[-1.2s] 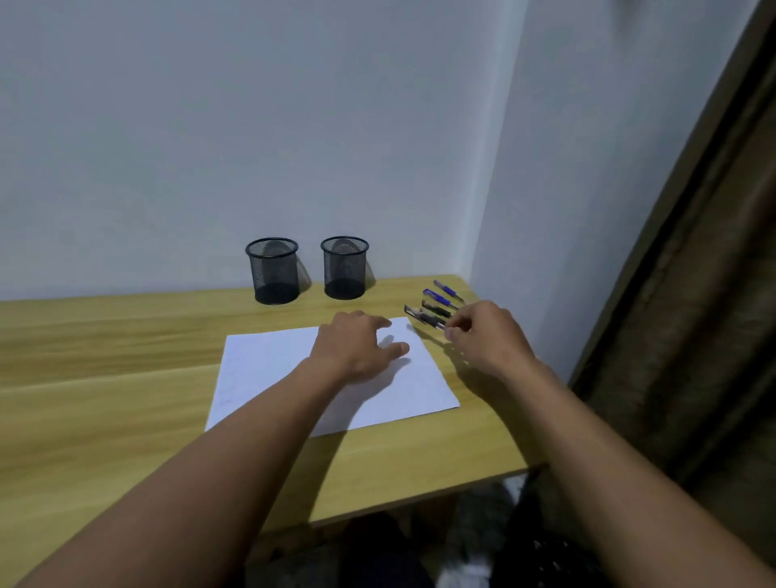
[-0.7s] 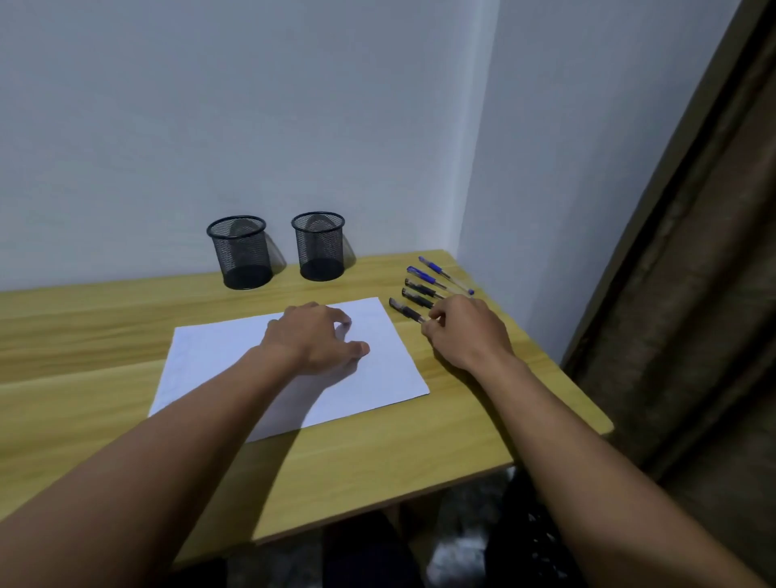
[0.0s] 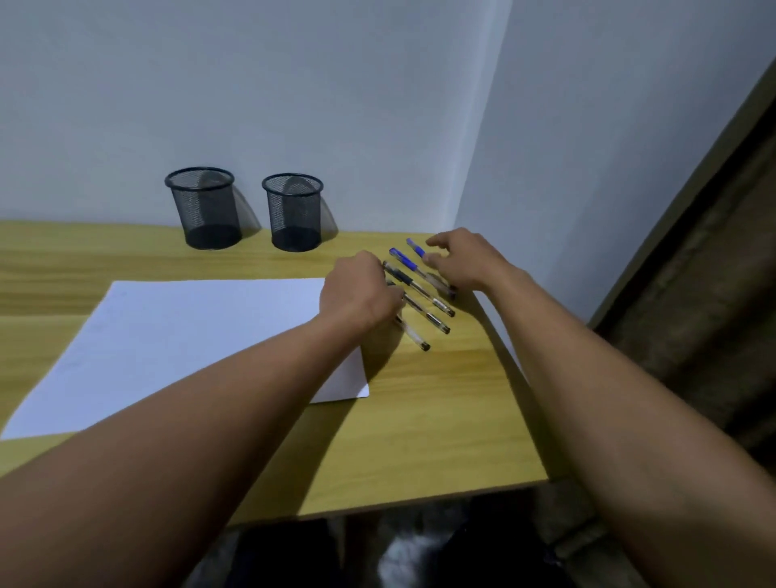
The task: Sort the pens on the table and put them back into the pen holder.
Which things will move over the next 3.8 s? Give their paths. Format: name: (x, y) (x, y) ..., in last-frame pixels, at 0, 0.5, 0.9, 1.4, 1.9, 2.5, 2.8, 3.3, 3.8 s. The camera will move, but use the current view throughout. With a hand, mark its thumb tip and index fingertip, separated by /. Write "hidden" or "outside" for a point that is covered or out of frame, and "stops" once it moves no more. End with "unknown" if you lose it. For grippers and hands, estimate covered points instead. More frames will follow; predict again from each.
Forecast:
bunch of black-capped pens: (420, 301) (434, 308) (412, 300) (403, 285) (398, 267) (424, 265) (417, 208) (250, 97) (174, 105)
pair of blue-capped pens: (423, 267) (434, 273) (440, 276) (463, 293) (453, 304) (442, 304) (448, 276) (356, 156) (296, 142)
left hand: (402, 286)/(383, 280) (443, 283)/(413, 271) (419, 278)/(398, 249) (425, 277)/(397, 261) (411, 274)/(411, 256) (417, 274)/(429, 256) (411, 219)/(425, 203) (253, 98)/(245, 74) (176, 108)/(164, 90)
right hand: (424, 256)/(426, 241) (435, 269)/(429, 270) (440, 276)/(438, 260) (459, 298)/(458, 288) (456, 309)/(445, 297) (445, 306)/(434, 297) (451, 278)/(443, 274) (345, 168)/(342, 153) (280, 143)/(290, 134)

